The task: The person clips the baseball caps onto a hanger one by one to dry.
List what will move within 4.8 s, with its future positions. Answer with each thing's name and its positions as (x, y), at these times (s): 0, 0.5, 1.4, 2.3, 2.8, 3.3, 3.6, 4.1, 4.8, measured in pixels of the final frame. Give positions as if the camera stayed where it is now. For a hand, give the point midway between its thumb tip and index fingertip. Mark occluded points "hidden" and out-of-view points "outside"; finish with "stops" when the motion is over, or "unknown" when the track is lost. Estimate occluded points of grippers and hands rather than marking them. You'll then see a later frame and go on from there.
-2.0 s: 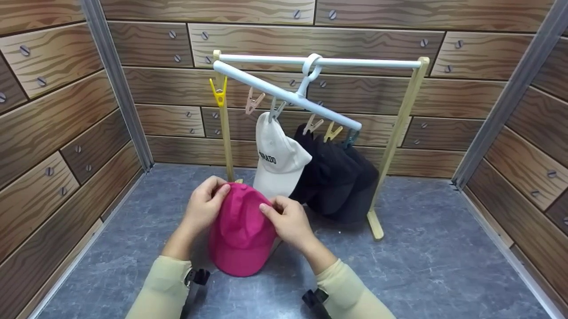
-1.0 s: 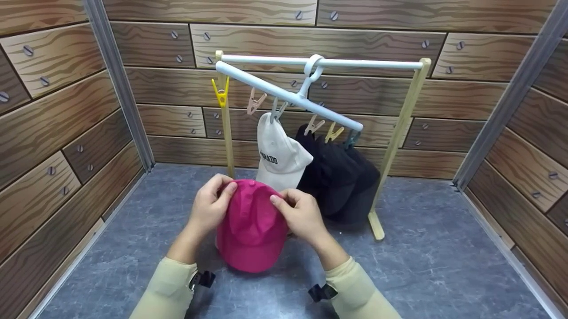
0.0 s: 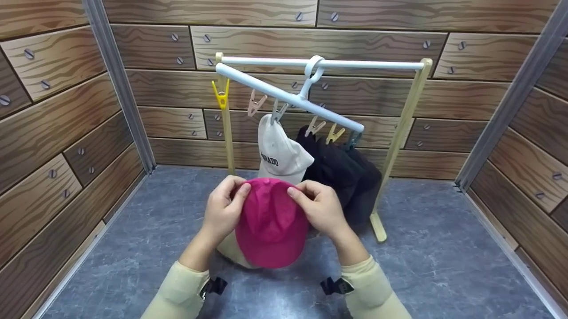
pink baseball cap: (272, 222) (278, 217) (281, 209) (285, 196) (283, 191) (279, 184) (277, 181) (276, 176) (272, 169)
left hand: (259, 189) (267, 185) (274, 173) (275, 163) (272, 157) (267, 149) (265, 145) (264, 141) (262, 131)
right hand: (298, 197) (306, 192) (311, 183) (314, 168) (311, 163) (307, 157) (305, 153) (304, 149) (302, 142)

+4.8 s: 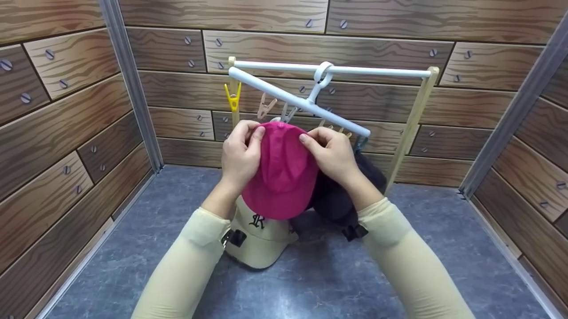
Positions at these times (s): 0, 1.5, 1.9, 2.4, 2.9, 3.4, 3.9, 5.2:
pink baseball cap: (280, 171) (269, 168) (266, 169) (263, 171) (263, 172) (261, 174) stops
left hand: (271, 133) (261, 130) (258, 132) (254, 134) (252, 135) (251, 136) stops
right hand: (309, 145) (292, 132) (288, 126) (280, 119) (272, 117) (269, 118) (268, 115) (277, 119)

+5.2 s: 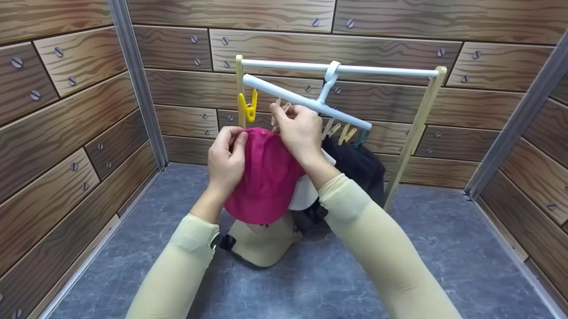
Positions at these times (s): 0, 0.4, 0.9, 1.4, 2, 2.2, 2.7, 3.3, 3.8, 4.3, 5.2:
pink baseball cap: (264, 175) (266, 177) (275, 182) (286, 188) (303, 191) (307, 190) (310, 189) (311, 187) (312, 190) (315, 189) (317, 188)
pale blue clip hanger: (312, 105) (319, 104) (323, 107) (324, 107) (331, 107) (334, 107) (341, 104) stops
left hand: (256, 138) (259, 139) (268, 144) (280, 149) (296, 150) (300, 149) (304, 147) (305, 143) stops
right hand: (283, 118) (292, 119) (298, 123) (311, 129) (326, 129) (329, 128) (334, 125) stops

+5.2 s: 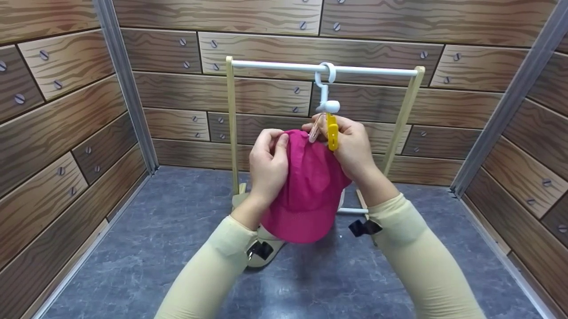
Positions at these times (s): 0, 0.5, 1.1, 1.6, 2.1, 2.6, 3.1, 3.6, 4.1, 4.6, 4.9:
pink baseball cap: (306, 187) (307, 185) (309, 186) (313, 185) (313, 186) (314, 185) (316, 185) (319, 190) (317, 190) (315, 192) (318, 195)
left hand: (295, 141) (296, 140) (298, 142) (301, 141) (303, 141) (305, 141) (308, 146) (311, 156) (307, 162) (302, 170) (305, 177)
right hand: (322, 126) (322, 125) (323, 125) (326, 126) (328, 127) (329, 126) (331, 128) (340, 137) (345, 149) (348, 159) (351, 165)

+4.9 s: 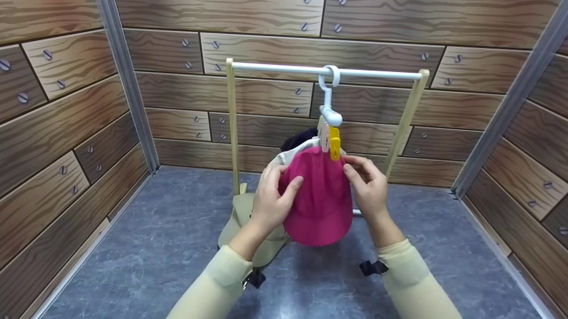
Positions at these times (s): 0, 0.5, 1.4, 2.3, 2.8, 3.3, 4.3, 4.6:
pink baseball cap: (318, 196) (321, 199) (289, 176) stops
left hand: (305, 178) (309, 188) (280, 187) (263, 187) (260, 188) (257, 189) (255, 194) (255, 195)
right hand: (352, 166) (359, 176) (361, 190) (355, 200) (345, 207) (340, 213) (319, 220) (309, 220)

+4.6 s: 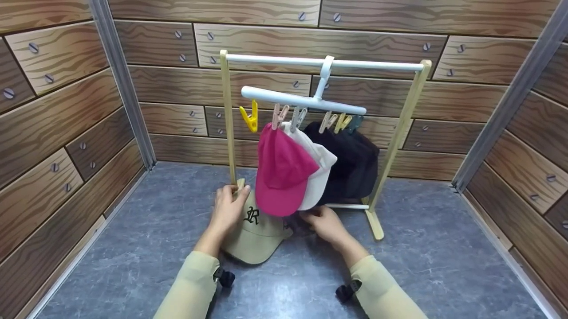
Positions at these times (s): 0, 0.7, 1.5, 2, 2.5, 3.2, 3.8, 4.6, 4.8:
khaki baseball cap with black letter: (254, 227) (254, 227) (255, 227) (254, 228) (254, 230) (258, 240) (262, 246) (267, 247) (267, 248)
left hand: (252, 191) (252, 192) (252, 196) (253, 196) (254, 196) (259, 201) (262, 205) (263, 213) (261, 212)
right hand: (308, 216) (293, 215) (288, 217) (292, 220) (287, 222) (285, 222) (285, 226) (292, 222) (291, 221)

